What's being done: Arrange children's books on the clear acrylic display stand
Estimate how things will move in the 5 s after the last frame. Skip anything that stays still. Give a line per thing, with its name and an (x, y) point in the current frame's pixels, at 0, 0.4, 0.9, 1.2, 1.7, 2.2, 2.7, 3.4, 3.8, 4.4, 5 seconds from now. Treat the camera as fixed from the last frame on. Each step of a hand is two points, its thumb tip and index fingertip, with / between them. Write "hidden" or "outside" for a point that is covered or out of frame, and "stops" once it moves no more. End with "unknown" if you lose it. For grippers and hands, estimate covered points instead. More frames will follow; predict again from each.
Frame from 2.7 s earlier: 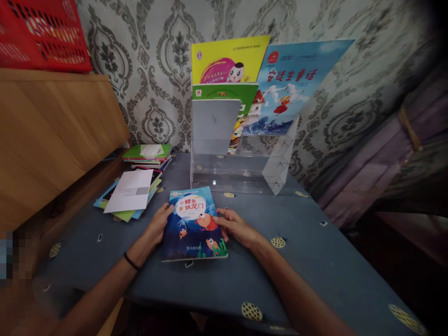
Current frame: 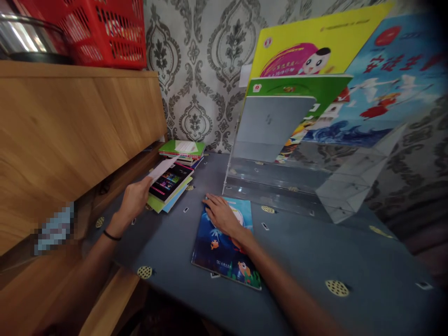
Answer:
white booklet with gray patch: (162, 169) (170, 177) (165, 179) (166, 180) (166, 182) (166, 182) (173, 178) (175, 182) (175, 186) stops
left hand: (149, 184)/(153, 184) (159, 198)/(167, 194) (162, 198)/(167, 196) (162, 198)/(167, 195) (206, 210)/(214, 201) (204, 209)/(211, 199) (173, 194)/(167, 188) (171, 190)/(167, 189) (217, 211)/(216, 205) (223, 211)/(223, 204) (222, 210)/(223, 202)
right hand: (206, 207)/(201, 201) (206, 207)/(201, 202) (206, 208)/(201, 202) (206, 207)/(201, 201) (207, 208)/(203, 200) (212, 211)/(210, 202) (228, 217)/(226, 207) (229, 218)/(227, 208) (228, 218)/(227, 208) (235, 217)/(237, 206) (247, 216)/(246, 205)

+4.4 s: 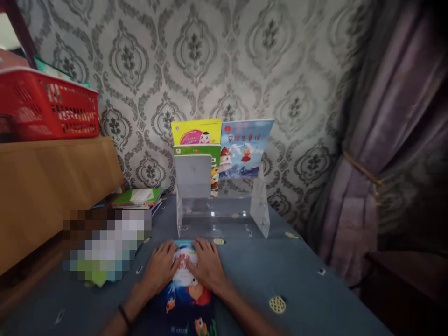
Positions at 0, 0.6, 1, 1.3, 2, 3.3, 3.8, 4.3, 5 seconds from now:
left hand: (176, 256)/(178, 248) (175, 255)/(177, 246) (176, 256)/(177, 246) (179, 255)/(178, 245) (185, 249)/(187, 248) (201, 265)/(205, 252) (204, 294)/(207, 273) outside/(212, 319) (156, 280)/(161, 263)
right hand: (187, 259)/(189, 245) (198, 254)/(196, 242) (208, 247)/(199, 237) (208, 247)/(199, 238) (209, 250)/(200, 240) (210, 248)/(201, 240) (209, 249)/(201, 241) (208, 249)/(200, 242) (175, 308)/(171, 285)

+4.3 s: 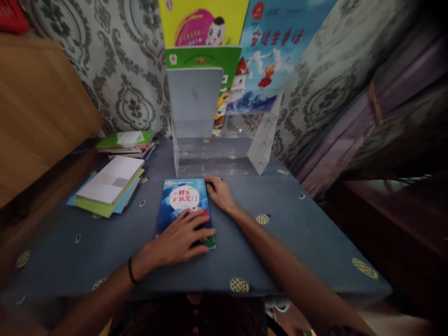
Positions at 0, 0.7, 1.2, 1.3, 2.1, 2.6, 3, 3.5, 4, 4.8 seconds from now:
left hand: (207, 247)/(214, 232) (162, 210)/(164, 198) (162, 212)/(168, 201) (162, 212)/(168, 201) (163, 210)/(168, 200) (170, 199)/(170, 192) (168, 191)/(167, 190) (166, 175)/(167, 173) (157, 217)/(165, 222) (165, 193)/(173, 186)
right hand: (208, 185)/(201, 179) (183, 227)/(177, 213) (155, 272)/(145, 251) (158, 275)/(147, 251) (189, 218)/(188, 202) (192, 192)/(194, 182) (198, 190)/(196, 181) (202, 172)/(196, 171) (211, 225)/(200, 225) (167, 198)/(165, 188)

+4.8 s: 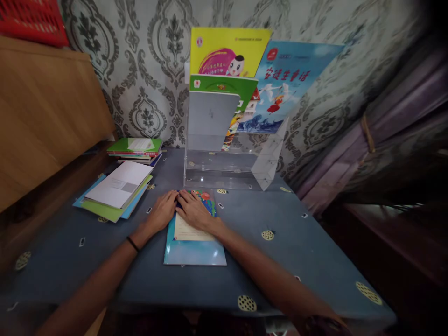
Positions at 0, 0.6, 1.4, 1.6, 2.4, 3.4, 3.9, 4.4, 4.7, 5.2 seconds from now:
left hand: (174, 202)/(181, 196) (176, 202)/(181, 196) (211, 209)/(216, 201) (213, 217)/(217, 210) (212, 261)/(220, 245) (206, 270)/(213, 252) (181, 229)/(181, 213) (175, 198)/(172, 187) (184, 201)/(182, 197) (186, 200)/(182, 196)
right hand: (175, 207)/(173, 197) (197, 207)/(195, 195) (213, 193)/(205, 188) (212, 194)/(204, 189) (207, 206)/(200, 197) (216, 270)/(208, 250) (207, 232)/(202, 219) (198, 206)/(195, 195) stops

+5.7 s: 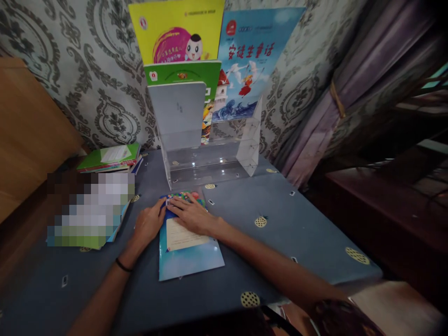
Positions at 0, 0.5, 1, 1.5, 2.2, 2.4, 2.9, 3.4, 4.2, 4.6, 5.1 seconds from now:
blue children's book with carp cover: (188, 231) (188, 231) (188, 231) (188, 231) (188, 231) (188, 231) (188, 231) (188, 231) (177, 194) (175, 166) (182, 79)
left hand: (163, 207)/(166, 199) (163, 208)/(165, 199) (163, 208)/(164, 198) (163, 209)/(164, 199) (160, 211)/(165, 202) (159, 221)/(167, 212) (159, 248)/(184, 246) (162, 243)/(179, 232) (151, 194)/(149, 206) (149, 156)/(146, 173) (138, 51)/(147, 81)
right hand: (173, 218)/(165, 207) (179, 213)/(177, 198) (189, 208)/(187, 194) (196, 236)/(191, 214) (203, 274)/(187, 258) (203, 273)/(188, 259) (206, 273)/(188, 259) (213, 279)/(197, 254) (199, 200)/(190, 194) (200, 164)/(194, 162) (212, 73)/(206, 71)

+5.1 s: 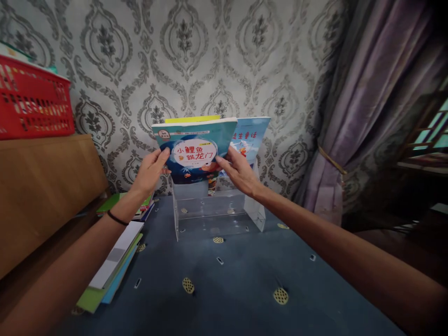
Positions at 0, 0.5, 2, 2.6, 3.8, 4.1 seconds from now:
blue children's book with carp cover: (194, 154) (193, 155) (198, 163) (199, 162) (203, 158) (203, 157)
left hand: (170, 147)/(171, 158) (174, 148)/(174, 157) (181, 171)/(178, 168) (180, 176)/(177, 178) (178, 177)/(175, 182) (178, 179)/(175, 183)
right hand: (214, 158)/(210, 153) (214, 157)/(210, 153) (214, 168)/(213, 163) (212, 175)/(210, 173) stops

